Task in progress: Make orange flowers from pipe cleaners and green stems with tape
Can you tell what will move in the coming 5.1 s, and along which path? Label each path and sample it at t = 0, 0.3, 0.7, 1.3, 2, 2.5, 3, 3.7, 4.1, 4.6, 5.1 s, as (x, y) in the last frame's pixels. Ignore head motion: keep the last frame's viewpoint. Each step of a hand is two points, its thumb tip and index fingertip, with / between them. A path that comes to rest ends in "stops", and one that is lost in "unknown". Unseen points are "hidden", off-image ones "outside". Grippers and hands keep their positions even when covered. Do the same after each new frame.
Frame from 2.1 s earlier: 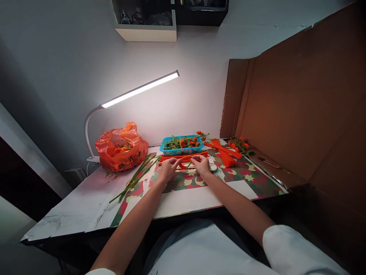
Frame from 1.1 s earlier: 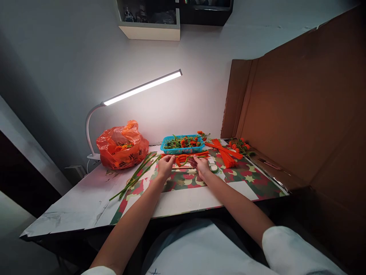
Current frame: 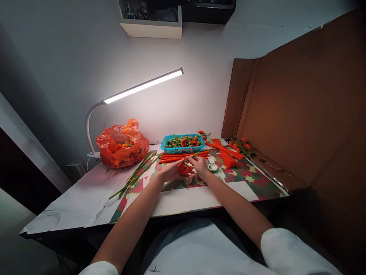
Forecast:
green stem with orange pipe-cleaner flower: (190, 157) (190, 157) (191, 156) (195, 155) (187, 150) (189, 154) (189, 154) (192, 154) (194, 155) stops
left hand: (185, 158)/(192, 166) (187, 161)/(189, 166) (188, 163)/(189, 169) (190, 164)/(191, 170) (185, 159)/(183, 157) (187, 161)/(186, 160) (188, 163)/(185, 161) (189, 161)/(189, 167) (192, 163)/(191, 171) (188, 163)/(188, 164) (192, 173)/(186, 175)

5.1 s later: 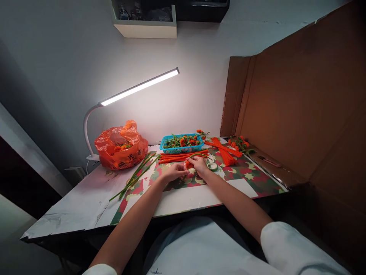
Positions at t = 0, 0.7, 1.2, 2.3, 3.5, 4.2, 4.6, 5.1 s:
green stem with orange pipe-cleaner flower: (195, 157) (198, 156) (196, 154) (193, 154) (194, 153) (193, 151) (189, 150) (188, 149)
left hand: (191, 172)/(186, 175) (188, 163)/(186, 170) (192, 171)/(185, 176) (179, 156)/(179, 159) (180, 158)/(179, 158) (180, 160)/(182, 159) (182, 167)/(184, 161) (184, 169)/(186, 163)
right hand: (186, 157)/(188, 160) (186, 156)/(187, 158) (186, 156)/(188, 159) (185, 159)/(187, 158) (186, 159)/(187, 158) (187, 161)/(187, 159) (187, 164)/(185, 160) (186, 165)/(185, 161)

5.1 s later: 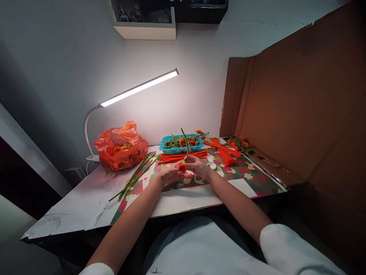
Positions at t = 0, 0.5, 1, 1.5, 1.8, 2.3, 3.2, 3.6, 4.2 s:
green stem with orange pipe-cleaner flower: (188, 150) (184, 155) (189, 152) (188, 151) (186, 153) (187, 152) (182, 164) stops
left hand: (184, 170)/(186, 163) (184, 162)/(185, 162) (185, 164)/(188, 164) (182, 160)/(180, 165) (181, 158)/(178, 165) (182, 157)/(179, 166) (181, 156)/(177, 168) (183, 158)/(177, 169) (183, 159)/(181, 167)
right hand: (186, 165)/(185, 161) (184, 162)/(186, 162) (184, 162)/(186, 162) (185, 161)/(187, 155) (181, 164)/(183, 163) (183, 164)/(180, 163) (180, 168)/(181, 168) (182, 168)/(183, 169) (182, 167)/(183, 172)

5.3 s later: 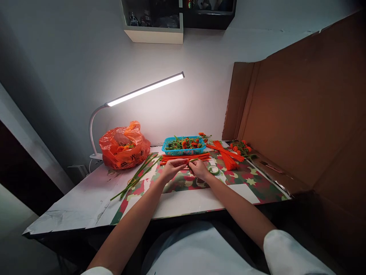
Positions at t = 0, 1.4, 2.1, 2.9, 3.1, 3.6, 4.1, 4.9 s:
green stem with orange pipe-cleaner flower: (188, 161) (183, 159) (189, 154) (181, 157) (181, 153) (181, 158) (180, 161) (177, 161)
left hand: (188, 166)/(188, 161) (186, 162)/(187, 163) (186, 161)/(187, 159) (186, 161)/(185, 162) (186, 161)/(185, 161) (184, 159)/(183, 161) (185, 160)/(183, 163) (185, 159)/(181, 163)
right hand: (188, 164)/(191, 171) (187, 166)/(185, 167) (190, 160)/(191, 159) (187, 162)/(185, 162) (187, 162)/(186, 162) (188, 163)/(186, 163) (189, 163)/(184, 163) (186, 161)/(190, 161)

